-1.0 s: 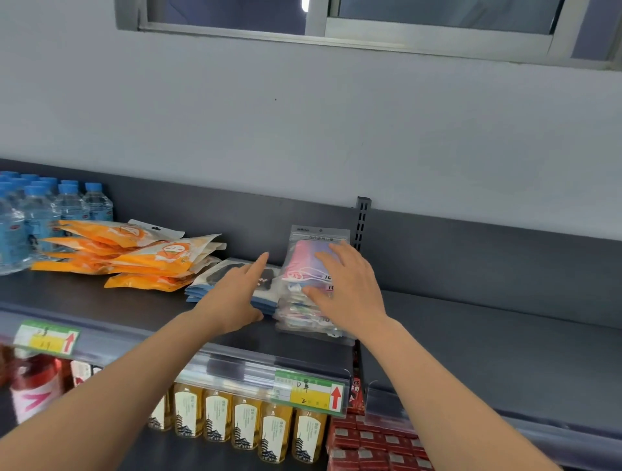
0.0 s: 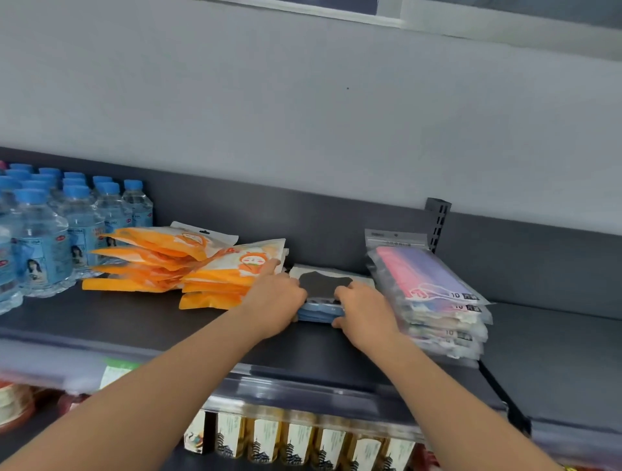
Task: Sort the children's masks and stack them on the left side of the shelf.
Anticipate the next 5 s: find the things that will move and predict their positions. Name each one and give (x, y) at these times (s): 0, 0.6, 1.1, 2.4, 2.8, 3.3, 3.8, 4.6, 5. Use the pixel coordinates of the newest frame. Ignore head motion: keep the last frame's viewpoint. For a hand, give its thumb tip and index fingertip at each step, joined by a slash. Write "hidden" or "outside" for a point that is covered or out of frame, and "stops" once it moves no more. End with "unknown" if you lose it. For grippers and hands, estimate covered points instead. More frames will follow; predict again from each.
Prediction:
orange and white children's mask packet: (173, 240) (173, 240) (186, 241) (186, 239) (190, 241) (236, 245) (201, 241) (183, 238) (179, 233)
stack of orange children's mask packets: (144, 270) (144, 270) (167, 272) (154, 267) (150, 269) (158, 263) stops
stack of orange children's mask packets: (231, 278) (246, 278) (233, 276) (232, 268) (226, 271) (227, 279) (222, 273) (227, 268) (220, 264)
stack of black mask packets: (324, 292) (344, 298) stops
left hand: (298, 310)/(297, 298) (256, 294)/(259, 243) (166, 294)/(184, 231) (159, 243)/(168, 220) (170, 242)/(184, 224) (168, 284)/(176, 237) (174, 240)/(167, 205) (149, 289)/(179, 227) (166, 291)/(180, 226)
right hand: (334, 318)/(338, 299) (269, 297)/(273, 264) (216, 301)/(226, 252) (183, 263)/(202, 231) (200, 244)/(200, 226) (238, 254)/(251, 251) (201, 240)/(207, 233) (202, 300)/(218, 250) (190, 286)/(217, 246)

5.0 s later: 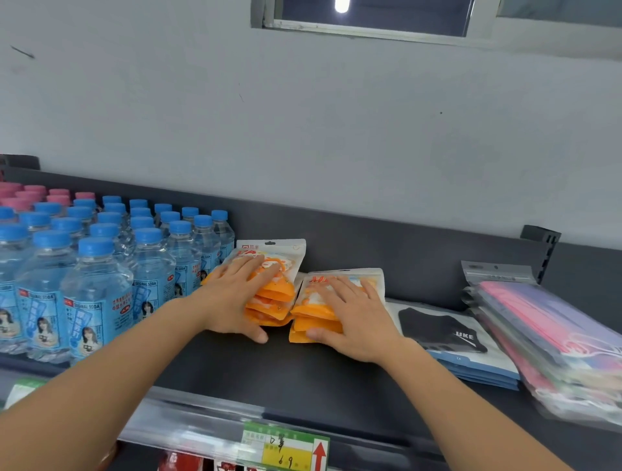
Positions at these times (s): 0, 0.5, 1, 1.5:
left hand: (271, 333)/(278, 261) (285, 317)/(278, 260) (281, 292)/(278, 259) (283, 292)/(283, 271)
right hand: (307, 331)/(315, 282) (318, 315)/(325, 280) (339, 289)/(355, 280) (349, 291)/(360, 279)

